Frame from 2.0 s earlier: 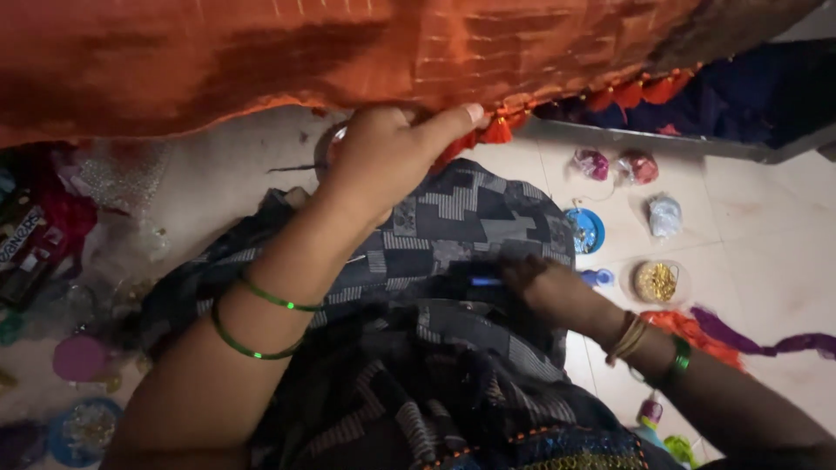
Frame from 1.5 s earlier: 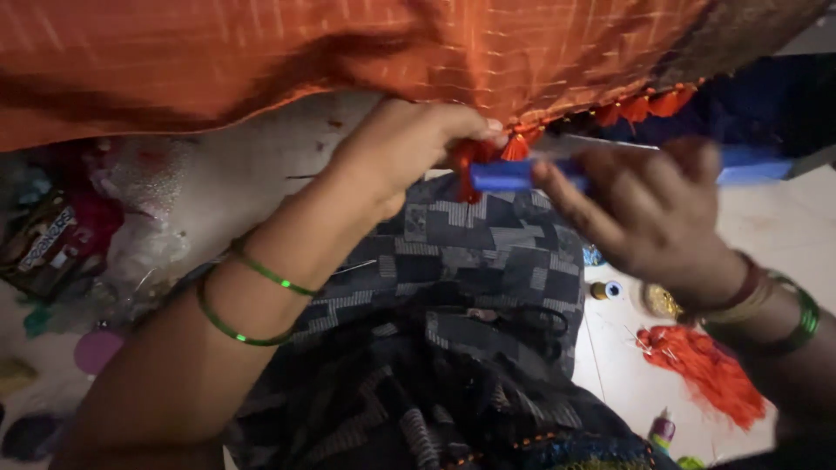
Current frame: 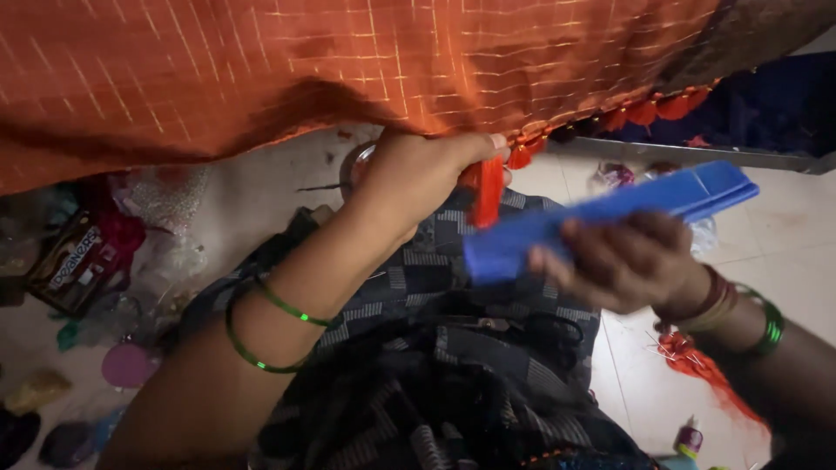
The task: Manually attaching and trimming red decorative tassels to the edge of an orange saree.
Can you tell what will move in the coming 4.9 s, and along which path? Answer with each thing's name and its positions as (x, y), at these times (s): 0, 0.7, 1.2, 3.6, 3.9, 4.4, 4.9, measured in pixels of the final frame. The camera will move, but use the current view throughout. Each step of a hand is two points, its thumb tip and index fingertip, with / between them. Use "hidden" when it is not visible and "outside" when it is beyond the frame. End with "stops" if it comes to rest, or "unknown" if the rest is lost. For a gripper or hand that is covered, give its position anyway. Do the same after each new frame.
blue plastic comb: (611, 219) (502, 293) stops
orange saree: (392, 65) (392, 61) (423, 62) (280, 34) (361, 19) (399, 6) (359, 52)
red-orange thread tassel: (489, 187) (475, 200) (491, 228) hidden (505, 190) (504, 170) (505, 178)
gold thread: hidden hidden hidden hidden (449, 54) (556, 179) (530, 207)
left hand: (494, 139)/(498, 144) (492, 160)/(492, 143) (496, 205)/(496, 203) (509, 153)/(504, 151) (514, 160)/(508, 180) (495, 153)/(511, 162) (499, 171)/(511, 177)
right hand: (538, 250)/(519, 248) (527, 174)/(525, 166) (514, 168)/(489, 171) unknown

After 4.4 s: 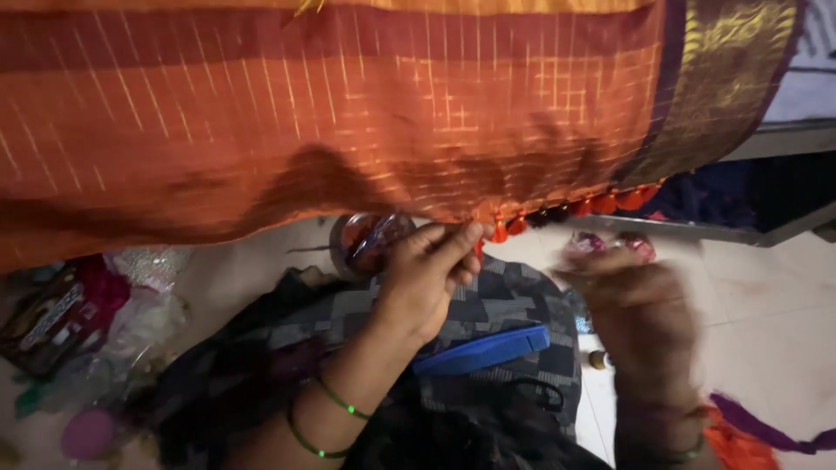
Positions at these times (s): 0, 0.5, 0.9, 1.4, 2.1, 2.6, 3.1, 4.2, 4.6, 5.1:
orange saree: (392, 111) (356, 143) (340, 146) (342, 145) (330, 135) (352, 125) (362, 122) (342, 130) (329, 131) (367, 127)
red-orange thread tassel: (478, 244) (479, 251) (479, 258) (478, 265) (455, 249) (440, 238) (451, 228) (452, 232) (460, 232) (469, 231)
gold thread: (522, 256) (501, 279) (485, 296) (521, 245) hidden hidden (468, 250) (471, 242) (472, 233) (473, 222)
left hand: (470, 230)/(484, 237) (474, 246)/(484, 250) (477, 238)/(491, 245) (482, 248)/(490, 256) (453, 238)/(457, 226) (456, 236)/(452, 234) (452, 237)/(450, 232) (448, 243)/(448, 233) (433, 240)/(433, 233) (467, 240)/(463, 237)
right hand: (637, 301)/(623, 298) (487, 313)/(463, 262) (498, 320)/(495, 269) (551, 268)/(555, 253) (450, 215)/(439, 202) (460, 234)/(465, 213) (505, 271)/(487, 261) (504, 253)/(490, 247) (441, 209)/(429, 200) (484, 231)/(486, 225)

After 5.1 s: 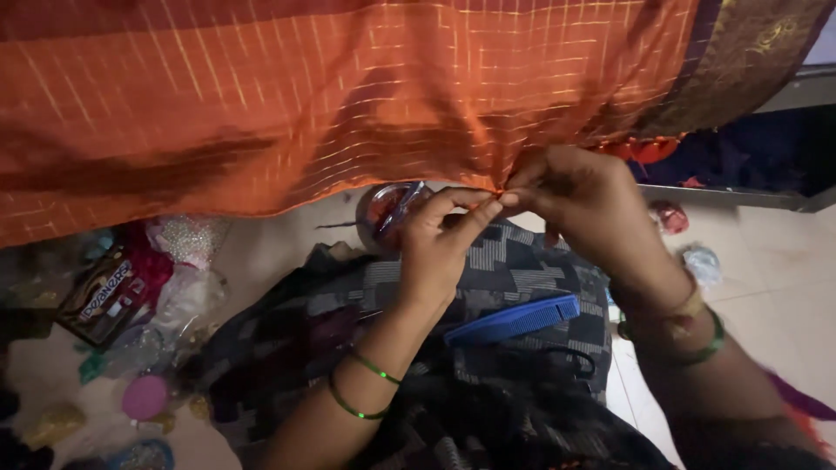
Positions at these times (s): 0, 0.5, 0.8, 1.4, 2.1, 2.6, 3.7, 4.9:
orange saree: (392, 89) (387, 88) (388, 91) (409, 88) (409, 90) (397, 96) (402, 97) (415, 91)
red-orange thread tassel: (498, 196) (493, 211) (496, 198) (494, 193) hidden hidden hidden (509, 219)
gold thread: (502, 185) (503, 174) hidden hidden hidden hidden hidden (523, 204)
left hand: (495, 205)/(491, 203) (445, 178)/(456, 195) (503, 211)/(491, 207) (504, 211)/(493, 210) (517, 218)/(509, 208) (492, 207)/(490, 204) (513, 224)/(511, 215) (497, 206)/(509, 178)
right hand: (514, 195)/(515, 189) (510, 185)/(505, 188) (512, 189)/(506, 190) (508, 191)/(506, 188) (557, 183)/(553, 179) (518, 211)/(500, 192) (528, 232)/(523, 201) (532, 212)/(538, 206)

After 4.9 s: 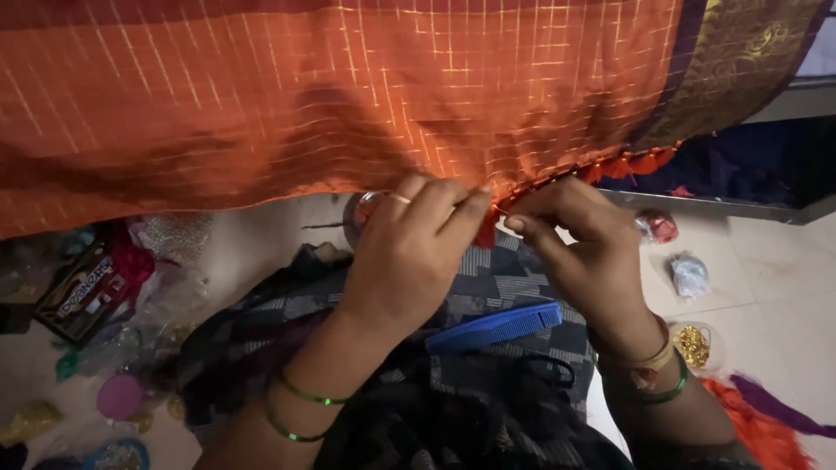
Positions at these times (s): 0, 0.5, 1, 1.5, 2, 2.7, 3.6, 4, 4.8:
black-handled scissors: (525, 364) (525, 364) (525, 364) (525, 364) (525, 364) (525, 364) (532, 370) (533, 372) (578, 301)
orange saree: (392, 94) (386, 98) (377, 104) (375, 105) (380, 118) (372, 115) (367, 116) (377, 111) (391, 107)
red-orange thread tassel: (487, 228) (476, 217) (488, 209) hidden hidden (486, 229) (469, 212) (465, 196) (485, 180)
gold thread: (502, 213) hidden hidden hidden hidden (499, 204) (480, 215) (476, 199) (465, 191)
left hand: (474, 215)/(486, 187) (464, 197)/(456, 206) (483, 221)/(480, 221) (490, 220)/(486, 216) (473, 229)/(462, 218) (477, 212)/(467, 218) (478, 240)/(479, 238) (467, 218)/(459, 218) (443, 200)/(439, 209)
right hand: (513, 221)/(519, 215) (527, 228)/(493, 212) (513, 224)/(507, 209) (507, 206)/(510, 189) (503, 219)/(484, 201) (538, 208)/(551, 200) (487, 258)/(485, 263) (560, 410)/(536, 379) (626, 376)/(611, 362)

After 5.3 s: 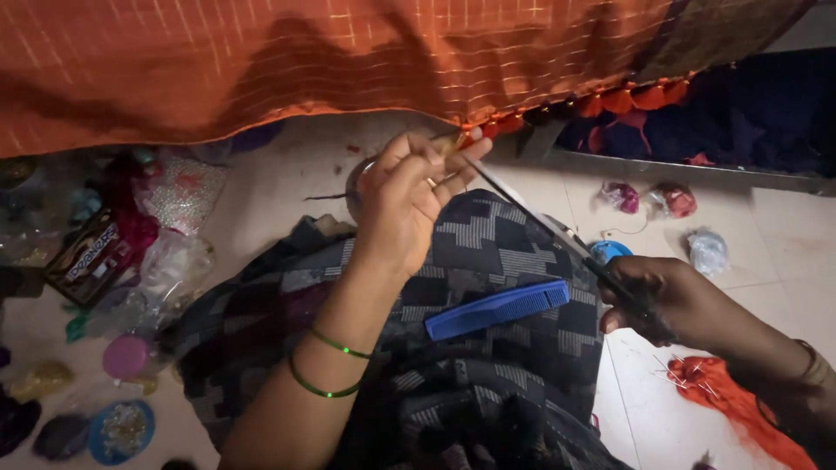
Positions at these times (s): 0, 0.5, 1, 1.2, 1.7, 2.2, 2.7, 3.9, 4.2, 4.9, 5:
black-handled scissors: (585, 257) (633, 238) (642, 210) (609, 180) (570, 162) (595, 262) hidden hidden hidden hidden hidden
red-orange thread tassel: (468, 137) (467, 154) (459, 150) (456, 149) (463, 146) (461, 133) stops
red-orange thread tassel: hidden hidden hidden hidden hidden (432, 196) (422, 200) hidden hidden (258, 350) (312, 282)
thin metal needle: hidden hidden hidden hidden hidden hidden hidden hidden hidden (305, 314) (365, 261)
left hand: (433, 154)/(431, 159) (473, 133)/(469, 133) (467, 145)/(479, 145) (460, 156)/(463, 151) (466, 164)/(465, 178) (429, 182)/(442, 183) (402, 178)/(423, 176) (500, 187)/(493, 175) (466, 297)/(465, 273) (242, 379)/(237, 379) (271, 340)/(265, 332)
right hand: (609, 317)/(609, 305) (646, 310)/(660, 290) (664, 289)/(689, 239) (647, 266)/(663, 205) (625, 228)/(643, 183) (609, 312)/(591, 274) (462, 257)/(458, 218) (610, 227)/(628, 215) (466, 271)/(468, 257) (329, 314)/(329, 305) (384, 265)/(381, 261)

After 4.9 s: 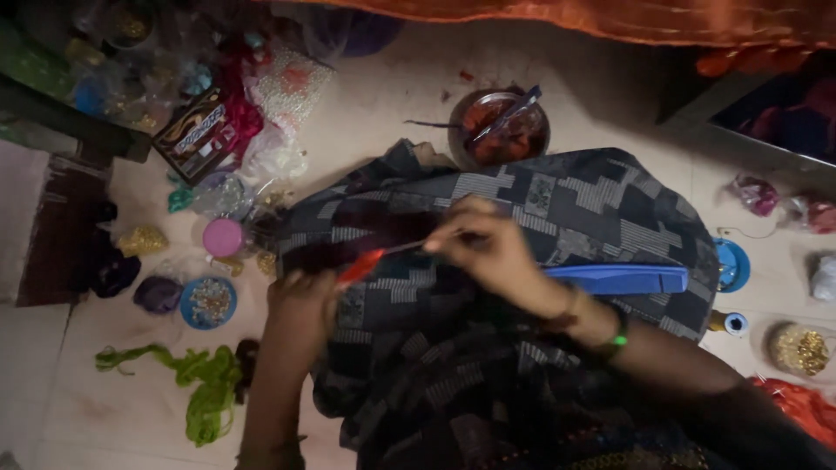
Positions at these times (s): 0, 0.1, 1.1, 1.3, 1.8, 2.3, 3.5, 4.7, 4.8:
orange saree: (562, 16) (562, 16) outside outside outside outside outside (558, 1) (558, 1)
red-orange thread tassel: (359, 268) (430, 213) (681, 156) (681, 145) (656, 173) (681, 160) (690, 147) (679, 111) (670, 116)
thin metal needle: (413, 244) (490, 203) hidden hidden (754, 66) hidden (676, 183) hidden hidden
left hand: (338, 290)/(333, 289) (374, 261)/(369, 252) (695, 103)/(699, 90) (700, 104)/(702, 90) (709, 89)/(715, 126) (728, 99)/(716, 137) (681, 138)/(700, 137) (677, 125)/(668, 115) (671, 134)/(660, 116)
right hand: (436, 249)/(438, 240) (510, 212)/(508, 206) (709, 135)/(700, 117) (709, 134)/(703, 113) (723, 109)/(741, 84) outside (651, 250)/(650, 241) (713, 93)/(691, 91) (702, 103)/(680, 107)

